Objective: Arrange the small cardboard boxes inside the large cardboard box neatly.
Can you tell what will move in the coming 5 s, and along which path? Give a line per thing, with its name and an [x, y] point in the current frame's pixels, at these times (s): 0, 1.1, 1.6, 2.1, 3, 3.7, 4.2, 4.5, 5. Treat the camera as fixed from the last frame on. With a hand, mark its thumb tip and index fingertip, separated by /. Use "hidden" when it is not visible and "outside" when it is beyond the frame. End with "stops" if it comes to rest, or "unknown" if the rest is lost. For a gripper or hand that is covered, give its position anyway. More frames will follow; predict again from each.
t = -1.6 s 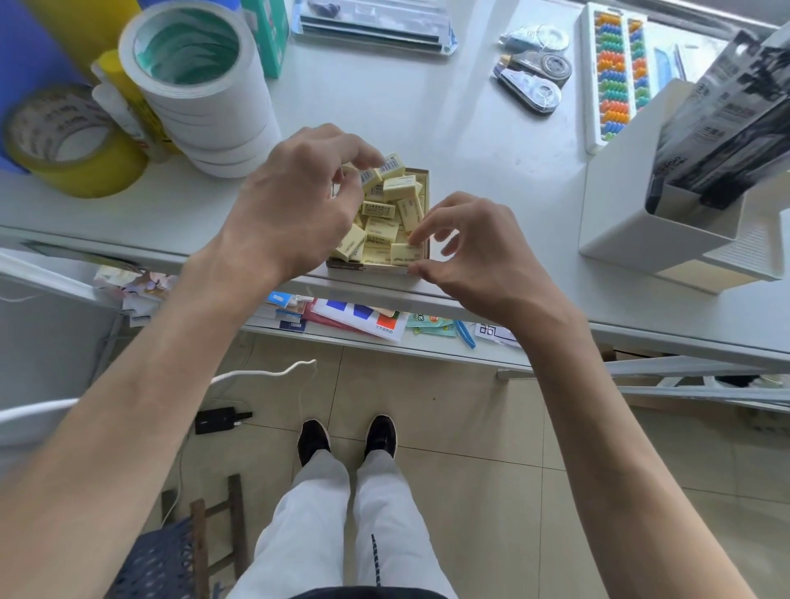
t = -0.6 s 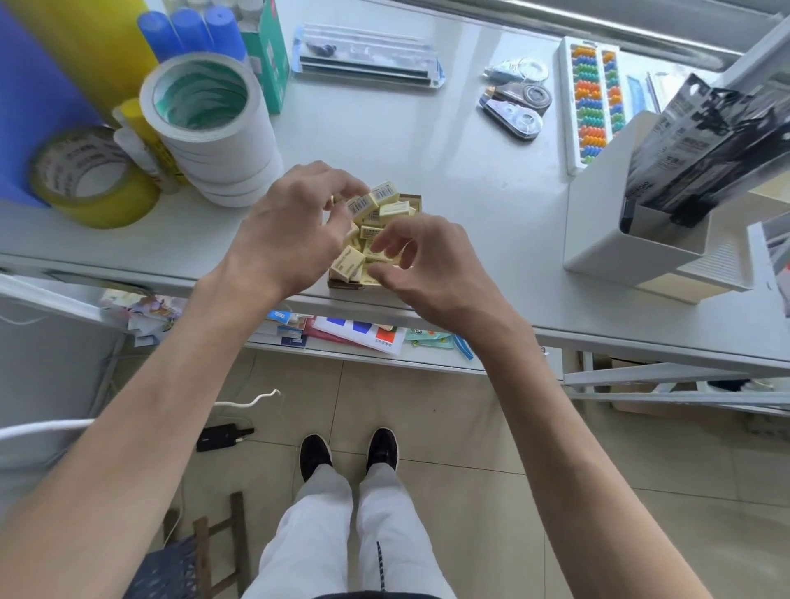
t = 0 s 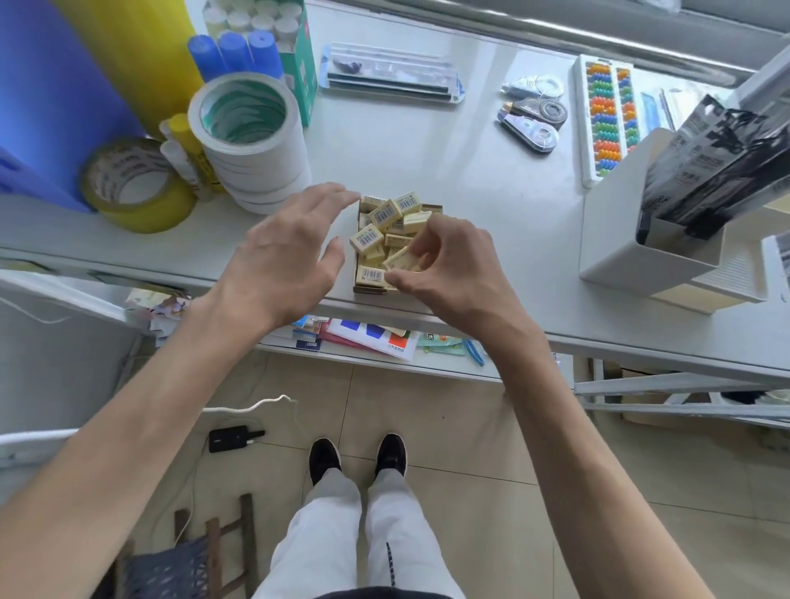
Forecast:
small yellow cardboard box: [399, 259] [423, 267] [422, 267] [415, 265] hidden [399, 275] stops
left hand: [339, 235]/[357, 185] [356, 268]/[353, 202] [378, 254]/[366, 184] [378, 256]/[360, 185] [365, 274]/[351, 206] [359, 284]/[345, 211] [359, 277]/[347, 201] [358, 275]/[344, 200] [353, 268]/[341, 196]
right hand: [392, 272]/[414, 260] [401, 269]/[430, 263] [402, 276]/[424, 260] [412, 281]/[416, 259] [400, 266]/[405, 263] [399, 272]/[410, 267] [399, 283]/[409, 270] stops

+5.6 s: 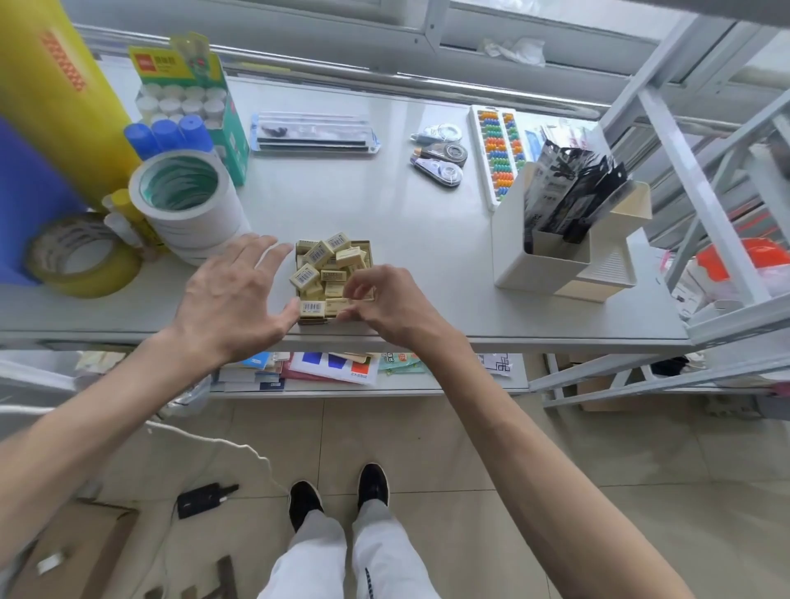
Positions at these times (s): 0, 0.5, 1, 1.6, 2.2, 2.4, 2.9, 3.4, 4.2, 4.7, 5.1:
left hand: [300, 301]/[286, 244] [295, 290]/[285, 235] [300, 295]/[290, 238] [290, 292]/[287, 237] [291, 293]/[286, 239] [290, 290]/[284, 237] stops
right hand: [337, 315]/[346, 301] [338, 305]/[342, 296] [337, 318]/[336, 300] [336, 315]/[345, 300] [331, 304]/[335, 285] [328, 304]/[333, 291] [336, 293]/[329, 282] [334, 300]/[335, 293] [343, 297]/[335, 297] [343, 296]/[327, 299] [349, 284]/[329, 298]

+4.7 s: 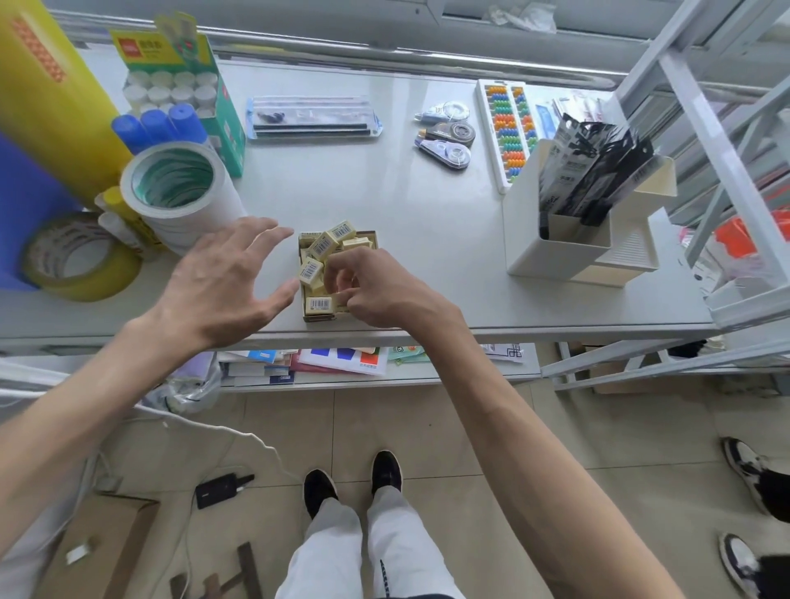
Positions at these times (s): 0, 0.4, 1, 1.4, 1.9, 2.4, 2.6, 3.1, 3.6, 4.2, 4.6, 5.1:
left hand: [295, 282]/[287, 231] [296, 283]/[287, 229] [292, 282]/[286, 227] [296, 282]/[289, 230] [290, 287]/[287, 233] [287, 289]/[283, 234] [289, 290]/[287, 235] [289, 285]/[289, 229] [289, 285]/[289, 227] [289, 275]/[293, 219] [287, 272]/[291, 215] [283, 273]/[289, 218]
right hand: [349, 292]/[333, 296] [355, 279]/[335, 295] [343, 300]/[333, 299] [344, 297]/[340, 297] [327, 312]/[324, 300] [323, 287]/[332, 276] [323, 311]/[331, 291] [329, 310]/[324, 304] [325, 296]/[318, 288] [331, 303]/[323, 299] [334, 297]/[325, 295] [319, 275]/[304, 256]

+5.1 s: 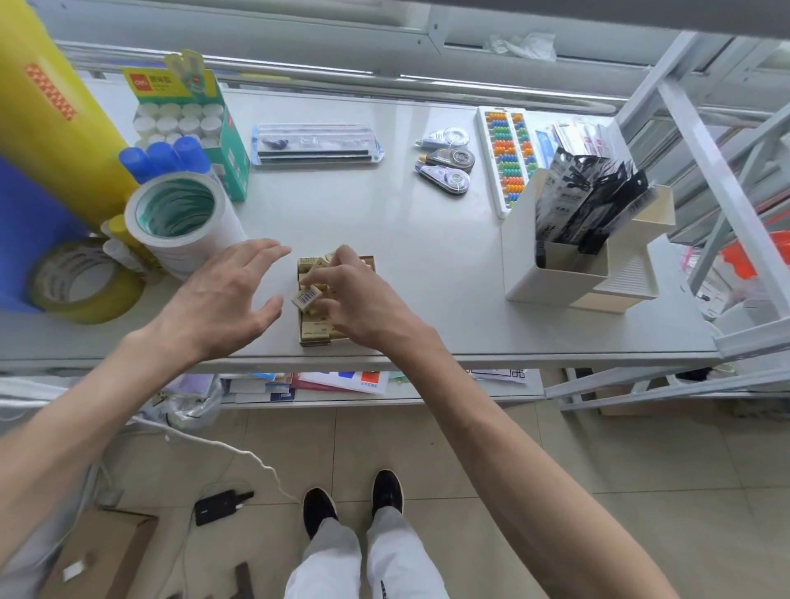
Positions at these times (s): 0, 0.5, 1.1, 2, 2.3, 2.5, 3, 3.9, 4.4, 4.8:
small yellow cardboard box: [307, 296] [329, 296] [349, 323] hidden hidden hidden [342, 337] stops
left hand: [280, 298]/[288, 245] [278, 299]/[285, 248] [282, 302]/[291, 253] [285, 300]/[292, 253] [285, 304]/[294, 257] [283, 307]/[292, 260] [279, 306]/[288, 259] [277, 312]/[286, 265] [276, 317]/[284, 267] [270, 308]/[277, 259]
right hand: [316, 301]/[303, 281] [332, 308]/[342, 296] [341, 338]/[339, 315] [315, 313]/[321, 307] [314, 299]/[331, 307] [322, 306]/[336, 310] [318, 311]/[341, 318] [328, 290]/[318, 283] [328, 309]/[324, 299] [324, 300]/[324, 288]

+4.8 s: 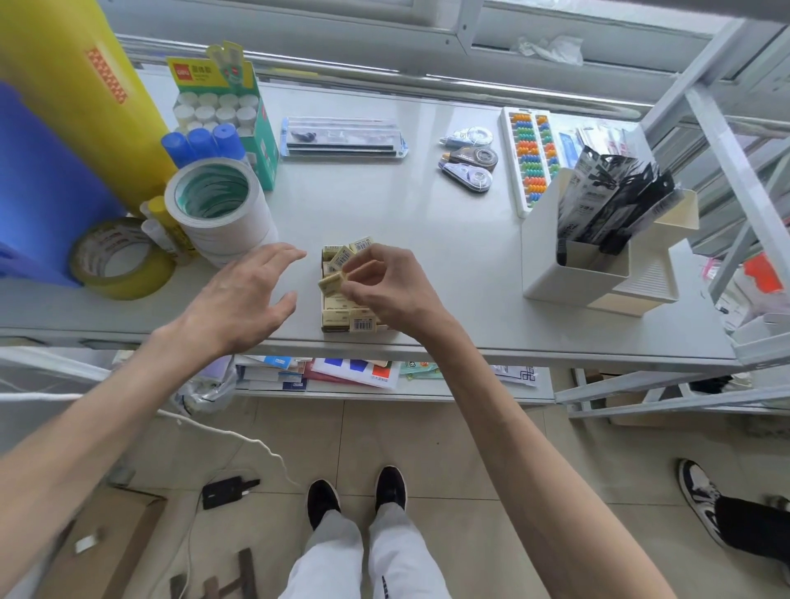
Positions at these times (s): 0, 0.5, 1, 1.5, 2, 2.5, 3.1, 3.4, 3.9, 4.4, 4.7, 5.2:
small yellow cardboard box: hidden hidden hidden [388, 278] [388, 278] [388, 278] [388, 278] [388, 278] [388, 278] [392, 277] [382, 286] [386, 299]
left hand: [295, 292]/[303, 246] [303, 292]/[310, 245] [304, 292]/[311, 244] [316, 289]/[323, 244] [318, 282]/[325, 238] [321, 284]/[327, 240] [318, 286]/[326, 241] [317, 284]/[322, 239] [320, 281]/[326, 237] [322, 281]/[329, 236] [325, 281]/[331, 234] [314, 276]/[326, 232]
right hand: [347, 287]/[347, 275] [349, 291]/[328, 291] [363, 280]/[334, 277] [404, 257]/[385, 257] [367, 295]/[371, 286] [358, 297]/[373, 293] [361, 280]/[353, 268] [371, 296]/[357, 297] [409, 253]/[395, 259] [389, 281]/[382, 264] [386, 280]/[385, 283] [403, 291]/[386, 293]

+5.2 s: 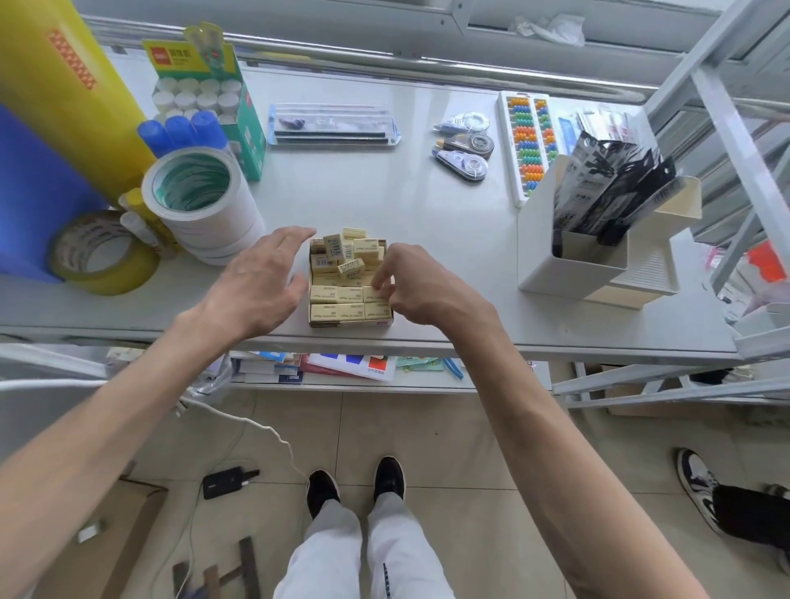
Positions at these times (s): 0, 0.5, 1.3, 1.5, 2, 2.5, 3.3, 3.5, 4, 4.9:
small yellow cardboard box: [352, 267] [348, 267] [354, 262] [363, 257] [365, 269] [373, 276] hidden hidden hidden hidden
small yellow cardboard box: [365, 245] [365, 245] [365, 245] [365, 245] [365, 245] [365, 245] [347, 257] [347, 275] [347, 279] hidden
left hand: [300, 270]/[313, 224] [306, 267]/[308, 221] [308, 261]/[306, 221] [310, 260]/[308, 221] [313, 263]/[312, 224] [311, 255]/[306, 214] [309, 248]/[309, 209] [308, 250]/[308, 213] [305, 250]/[304, 211] [302, 249]/[301, 210]
right hand: [393, 284]/[376, 287] [356, 273]/[345, 269] [362, 265]/[360, 258] [382, 240]/[369, 245] [374, 276]/[362, 262] [378, 267]/[368, 267] [350, 272]/[355, 254] [356, 285]/[349, 272] [351, 280]/[352, 276] [346, 243]/[334, 235]

